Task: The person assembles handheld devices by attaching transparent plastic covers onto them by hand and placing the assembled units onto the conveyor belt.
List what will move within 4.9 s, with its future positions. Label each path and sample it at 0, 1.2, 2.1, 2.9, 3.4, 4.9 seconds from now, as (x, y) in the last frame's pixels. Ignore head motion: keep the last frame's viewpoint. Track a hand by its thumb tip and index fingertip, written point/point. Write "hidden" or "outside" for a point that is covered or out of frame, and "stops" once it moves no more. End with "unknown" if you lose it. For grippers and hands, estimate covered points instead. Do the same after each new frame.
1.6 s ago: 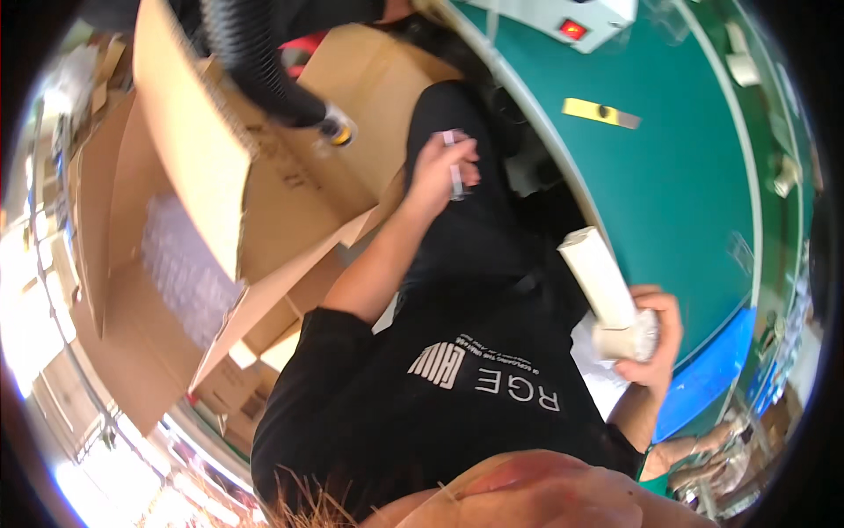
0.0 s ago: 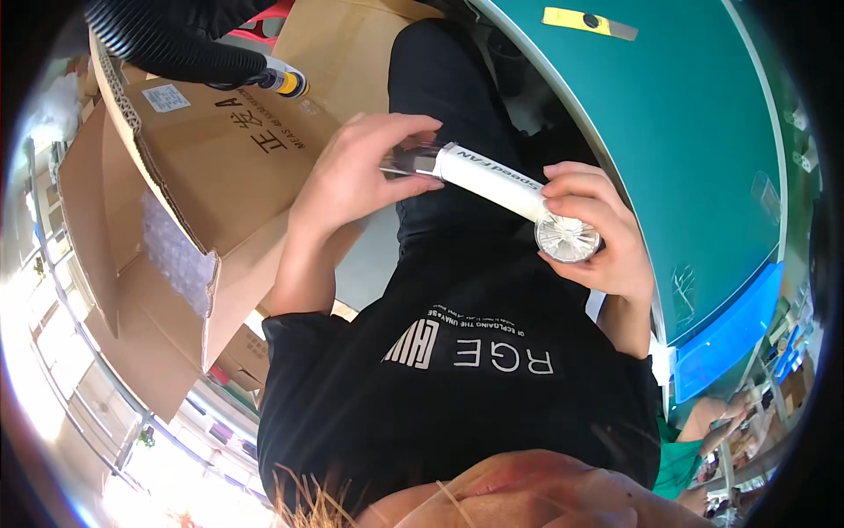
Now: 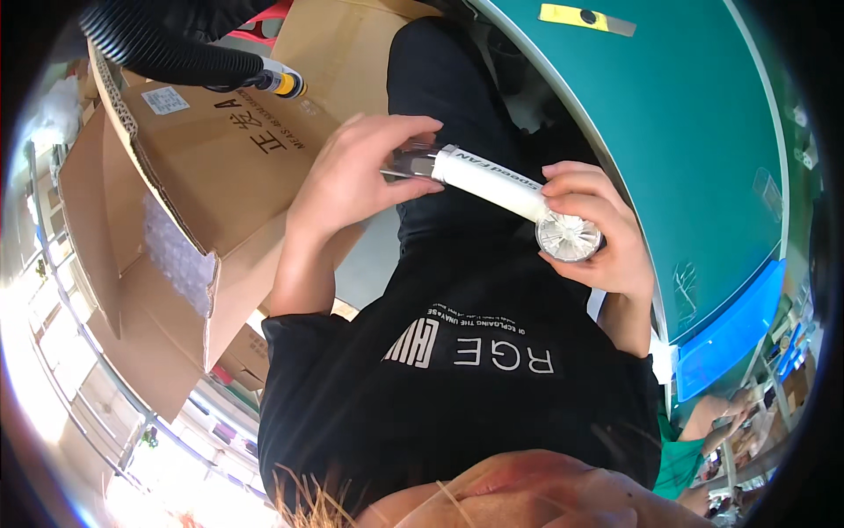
white handheld fan: (517, 198) (577, 245) (769, 271) hidden hidden hidden
clear plastic cover: (414, 161) (547, 240) (791, 254) hidden hidden hidden
clear plastic cover: hidden hidden hidden hidden (716, 12) (554, 134)
left hand: (433, 181)/(438, 122) (537, 281)/(532, 244) (663, 208)/(669, 136) (672, 129)/(659, 129) (670, 118)/(681, 79) (571, 146)/(574, 91)
right hand: (549, 249)/(549, 207) (573, 259)/(568, 224) (738, 321)/(754, 244) unknown

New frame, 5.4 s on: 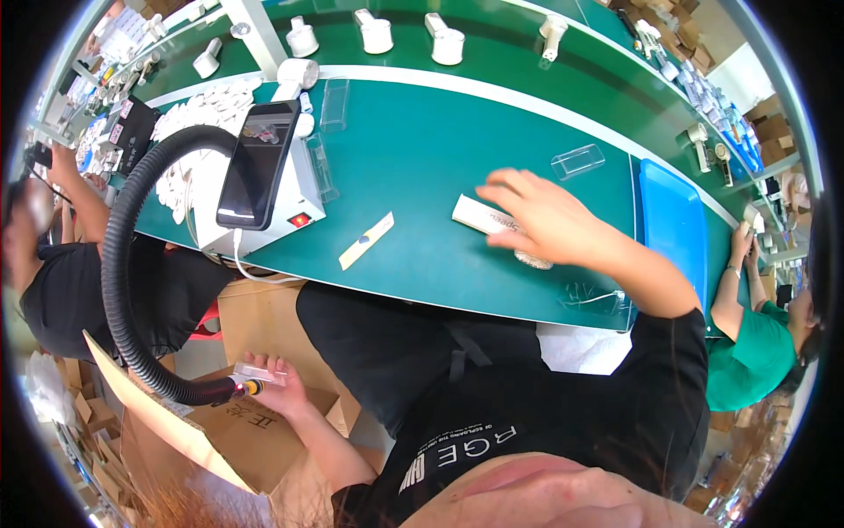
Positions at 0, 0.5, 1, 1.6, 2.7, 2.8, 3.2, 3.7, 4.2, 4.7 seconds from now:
white handheld fan: (504, 230) (513, 234) (375, 354) (284, 365) (415, 375) (418, 380) (423, 365) (455, 375) (466, 377) (471, 383)
clear plastic cover: (260, 375) (246, 368) (292, 355) hidden (375, 392) (397, 394) (403, 373) (434, 383) (447, 383) (454, 389)
left hand: (242, 371)/(251, 353) (256, 351)/(247, 361) (288, 343)/(288, 342) (305, 366)/(309, 343) (391, 418)/(369, 375) (422, 427)/(391, 362) (419, 393)/(389, 359) (452, 395)/(432, 387) (466, 402)/(448, 393) (471, 409)/(452, 401)
right hand: (499, 249)/(488, 202) (529, 276)/(529, 230) (410, 333)/(385, 350) (290, 372)/(282, 360) (459, 377)/(430, 372) (461, 385)/(430, 374) (476, 352)/(416, 342) (478, 375)/(453, 337) (497, 376)/(468, 344) (500, 381)/(475, 354)

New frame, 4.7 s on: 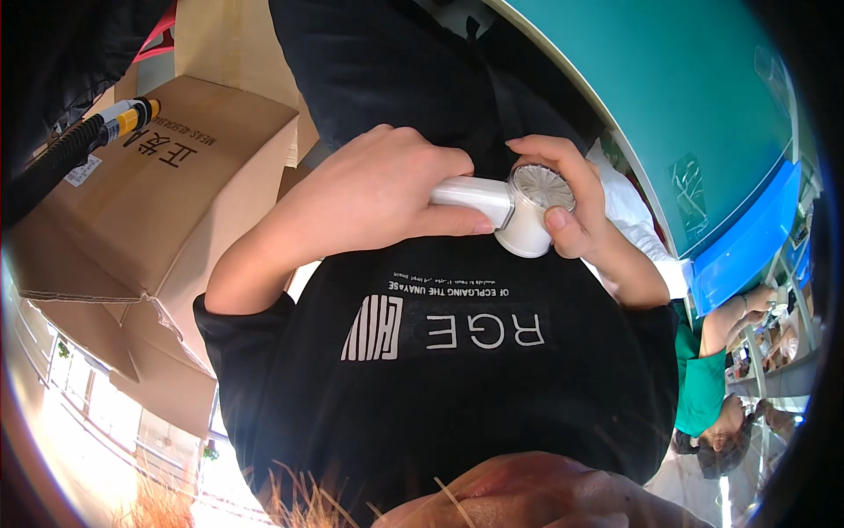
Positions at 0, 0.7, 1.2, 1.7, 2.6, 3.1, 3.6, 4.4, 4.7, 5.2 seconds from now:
white handheld fan: (504, 205) (571, 224) hidden hidden hidden hidden hidden hidden hidden hidden
white handheld fan: hidden hidden hidden hidden hidden hidden hidden outside outside (359, 73)
clear plastic cover: (470, 199) (539, 215) hidden hidden hidden hidden hidden hidden hidden hidden
clear plastic cover: hidden hidden hidden hidden outside outside (580, 12) (208, 74) (211, 82) (256, 73)
left hand: (471, 227)/(447, 194) (525, 235)/(499, 185) (586, 17)/outside (625, 34)/outside unknown
right hand: (539, 215)/(517, 144) (569, 234)/(554, 171) unknown

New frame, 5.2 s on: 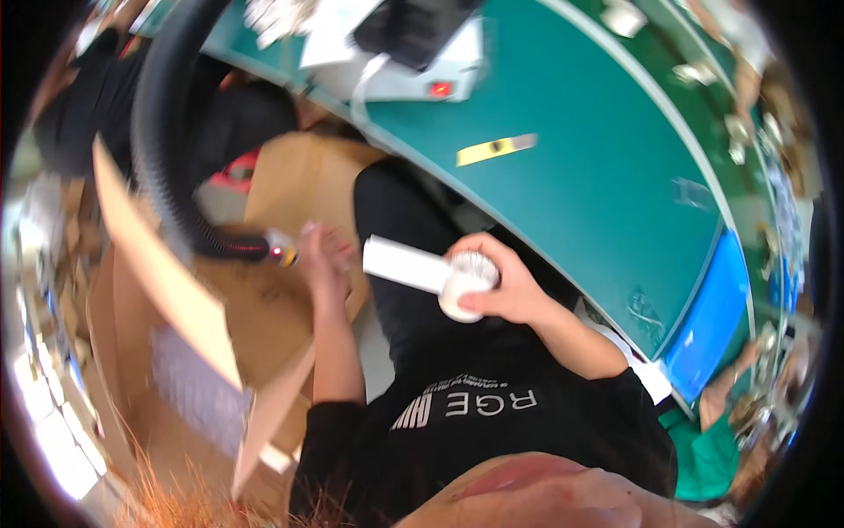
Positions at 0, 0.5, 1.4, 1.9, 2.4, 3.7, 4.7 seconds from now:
white handheld fan: (435, 275) (326, 262) (423, 268) (475, 337) (484, 317) (665, 230) (644, 21)
clear plastic cover: (332, 251) (375, 239) (358, 268) (395, 336) (462, 320) (629, 210) hidden
clear plastic cover: (476, 55) (476, 55) (476, 55) (476, 55) (476, 55) (476, 55) (496, 65)
left hand: (320, 227)/(319, 225) (371, 238)/(372, 229) (377, 273)/(353, 238) (411, 362)/(415, 303) (468, 292)/(458, 252) (598, 264)/(593, 196) (582, 198)/(571, 199)
right hand: (457, 302)/(452, 255) (335, 260)/(336, 250) (451, 301)/(437, 259) (517, 354)/(500, 337) (512, 304)/(480, 280) (672, 250)/(676, 210) (507, 42)/(507, 42)

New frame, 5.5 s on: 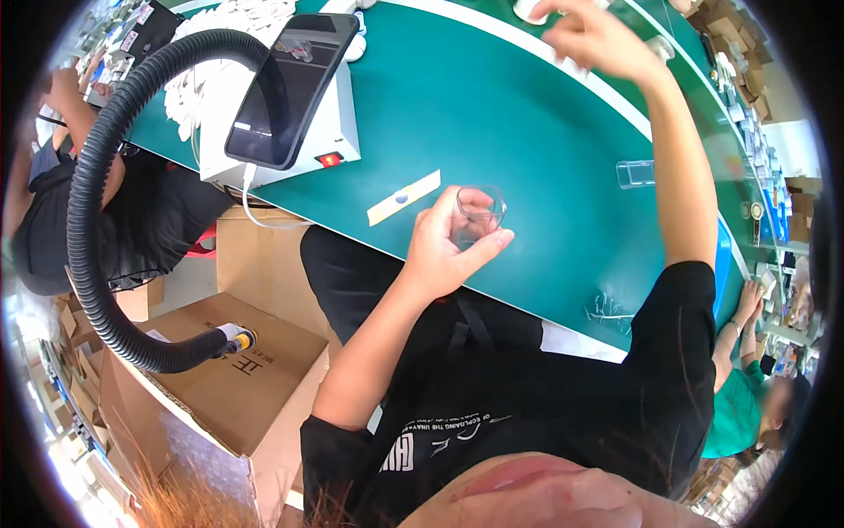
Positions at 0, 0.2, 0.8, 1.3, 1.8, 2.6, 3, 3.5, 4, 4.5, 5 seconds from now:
white handheld fan: (590, 8) (588, 5) (626, 56) (520, 236) (548, 251) (480, 339) (426, 354) (367, 321) (280, 333) (305, 332) (429, 360)
clear plastic cover: (477, 218) (481, 216) (460, 228) (292, 313) (271, 323) (263, 317) (265, 318) (317, 328) (327, 343) (339, 360) (355, 381)
left hand: (502, 238)/(484, 207) (503, 235)/(487, 206) (489, 232)/(471, 204) (261, 306)/(279, 277) (242, 308)/(249, 299) (246, 300)/(246, 297) (257, 306)/(248, 299) (309, 301)/(311, 284) (327, 295)/(329, 285) (337, 307)/(329, 294) (370, 377)/(361, 344)
right hand: (550, 73)/(526, 47) (577, 23)/(567, 0) (668, 26)/(649, 19) (498, 252)/(516, 223) (562, 300)/(573, 233) (499, 371)/(491, 316) (448, 382)/(434, 329) (390, 341)/(383, 301) (290, 329)/(293, 314) (349, 340)/(321, 312) (468, 368)/(441, 347)

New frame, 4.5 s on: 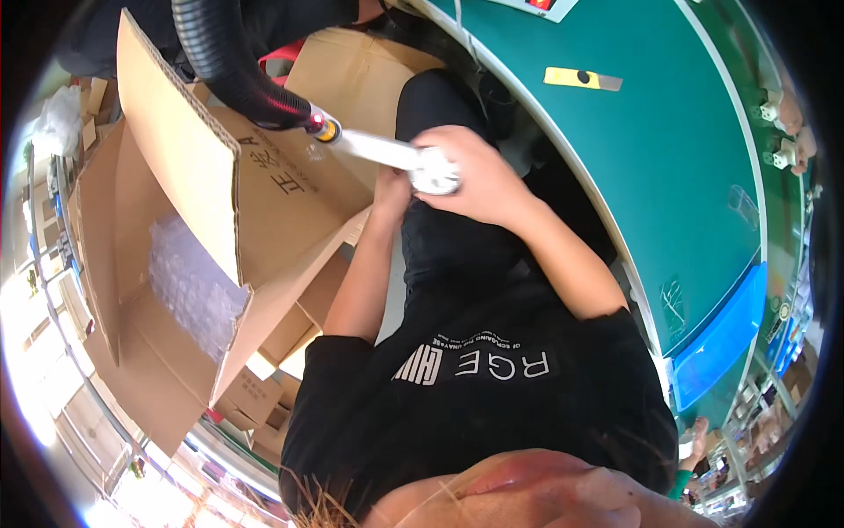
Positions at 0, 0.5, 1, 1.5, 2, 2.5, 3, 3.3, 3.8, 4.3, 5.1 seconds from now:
white handheld fan: (398, 157) (516, 243) (519, 273) (550, 265) (538, 314) (557, 333) (677, 264) (721, 23) hidden hidden outside
clear plastic cover: (414, 202) (428, 224) (500, 270) (525, 264) (521, 310) (542, 329) (657, 241) (713, 2) hidden hidden outside
clear plastic cover: (742, 206) (742, 206) (742, 206) (742, 206) (742, 206) (742, 206) (742, 206) (742, 206) (742, 206) (726, 221) (444, 212)
left hand: (415, 160)/(411, 144) (439, 244)/(450, 201) (537, 311)/(546, 233) (517, 327)/(547, 232) (529, 345)/(526, 307) (542, 357)/(542, 320) (600, 298)/(615, 217) (542, 263)/(546, 236) (490, 244)/(497, 223) (593, 266)/(610, 213) (444, 221)/(437, 179)
right hand: (431, 194)/(420, 147) (545, 281)/(545, 242) (564, 287)/(524, 250) (570, 283)/(605, 273) (559, 322)/(559, 291) (574, 334)/(572, 310) (705, 319)/(728, 255) (725, 25)/(743, 42) (738, 112)/(743, 74) (723, 243)/(726, 207) (741, 77)/(744, 53)

